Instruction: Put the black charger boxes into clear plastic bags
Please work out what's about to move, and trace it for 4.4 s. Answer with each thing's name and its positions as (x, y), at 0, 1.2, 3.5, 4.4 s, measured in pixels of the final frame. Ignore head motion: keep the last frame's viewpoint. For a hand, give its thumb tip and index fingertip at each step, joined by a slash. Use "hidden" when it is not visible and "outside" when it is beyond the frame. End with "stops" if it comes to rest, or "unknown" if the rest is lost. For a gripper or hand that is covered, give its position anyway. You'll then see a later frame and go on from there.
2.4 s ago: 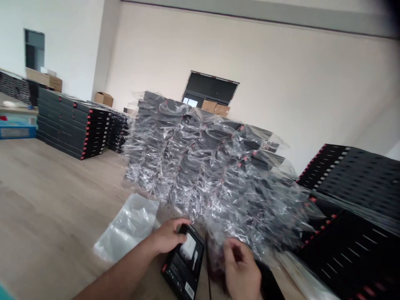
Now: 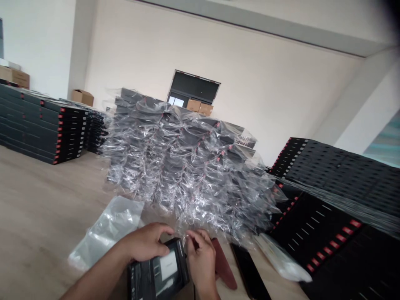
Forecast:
black charger box: (160, 272) (163, 255) (181, 246) (196, 231)
clear plastic bag: (178, 254) (177, 240) (181, 246) (190, 241)
left hand: (166, 252)/(174, 233) (165, 225)/(172, 217) unknown
right hand: (192, 235)/(186, 232) (192, 235)/(189, 240) (180, 270)/(177, 240) (208, 228)/(201, 227)

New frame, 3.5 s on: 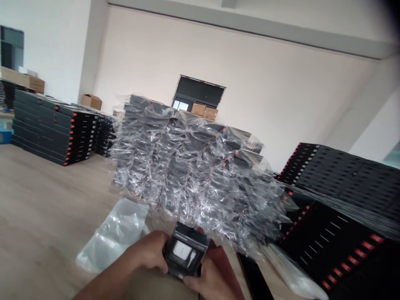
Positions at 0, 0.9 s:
black charger box: (186, 253) (201, 238)
clear plastic bag: (186, 253) (195, 248)
right hand: (185, 278)/(181, 247) (214, 235)/(206, 234)

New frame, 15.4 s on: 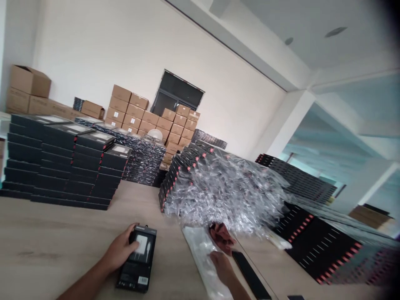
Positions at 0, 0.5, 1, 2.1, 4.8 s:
black charger box: (138, 258) (134, 253) (122, 260) (121, 259) hidden
clear plastic bag: hidden (202, 248) (145, 231) (127, 230) hidden
left hand: (136, 242)/(139, 223) (133, 240)/(139, 235) (130, 222)/(130, 243) (130, 227)/(127, 237) unknown
right hand: (210, 255)/(214, 264) (205, 220)/(207, 229) (142, 217)/(143, 221) (188, 217)/(188, 214) unknown

